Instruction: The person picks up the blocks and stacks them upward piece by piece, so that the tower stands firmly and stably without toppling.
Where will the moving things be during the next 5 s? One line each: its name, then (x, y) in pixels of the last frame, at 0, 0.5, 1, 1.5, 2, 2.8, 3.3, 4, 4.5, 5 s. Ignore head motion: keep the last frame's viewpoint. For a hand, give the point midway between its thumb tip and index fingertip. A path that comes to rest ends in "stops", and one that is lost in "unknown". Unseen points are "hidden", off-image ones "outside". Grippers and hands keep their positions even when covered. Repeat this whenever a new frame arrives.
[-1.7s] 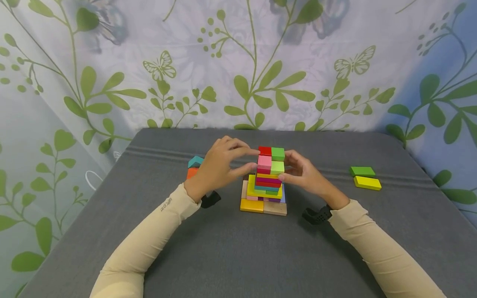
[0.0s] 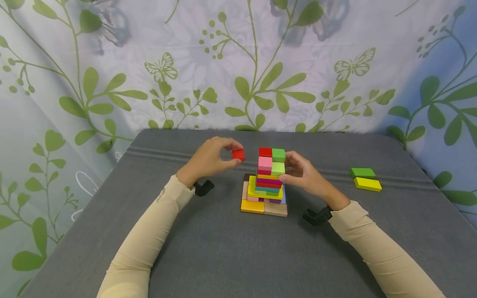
red cube block: (238, 155) (274, 156) (279, 163) stops
yellow rectangular block: (367, 184) (367, 184) (367, 184) (367, 184) (367, 184) (367, 184) (368, 184) (342, 152) (307, 142) (281, 145)
left hand: (244, 157) (279, 158) (284, 164) (267, 158) (265, 159) (267, 172) stops
right hand: (281, 169) (281, 169) (281, 168) (282, 164) (286, 159) (380, 168) (378, 186) (350, 154) (315, 145) (289, 147)

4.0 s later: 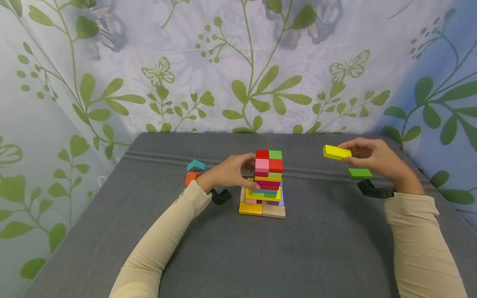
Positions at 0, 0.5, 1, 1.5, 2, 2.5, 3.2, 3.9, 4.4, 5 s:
yellow rectangular block: (338, 153) (302, 144) (277, 147) (269, 152) stops
green rectangular block: (360, 173) (360, 173) (360, 173) (360, 173) (360, 173) (360, 173) (360, 173) (348, 165) (332, 145) (308, 142)
right hand: (347, 155) (311, 146) (285, 148) (277, 152) (290, 144) (360, 139) (373, 170) (359, 167) (344, 148) (321, 146)

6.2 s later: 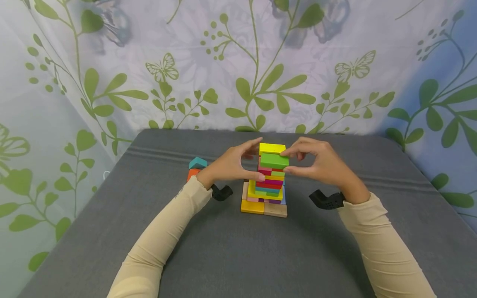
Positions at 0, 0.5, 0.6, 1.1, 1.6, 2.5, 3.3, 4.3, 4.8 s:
teal triangular block: (198, 163) (198, 163) (198, 163) (198, 163) (198, 163) (256, 135) (275, 145) stops
left hand: (268, 157) (268, 152) (268, 152) (257, 142) (206, 151) (257, 135) (279, 143) (206, 163) (200, 176)
right hand: (289, 165) (286, 156) stops

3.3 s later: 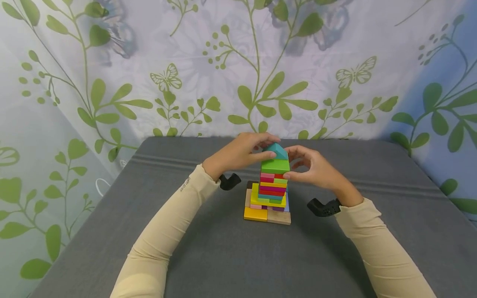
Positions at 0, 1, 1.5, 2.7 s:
orange triangular block: (195, 181) (195, 181) (201, 180) (260, 156)
left hand: (281, 149) (208, 169) (203, 183) (259, 157)

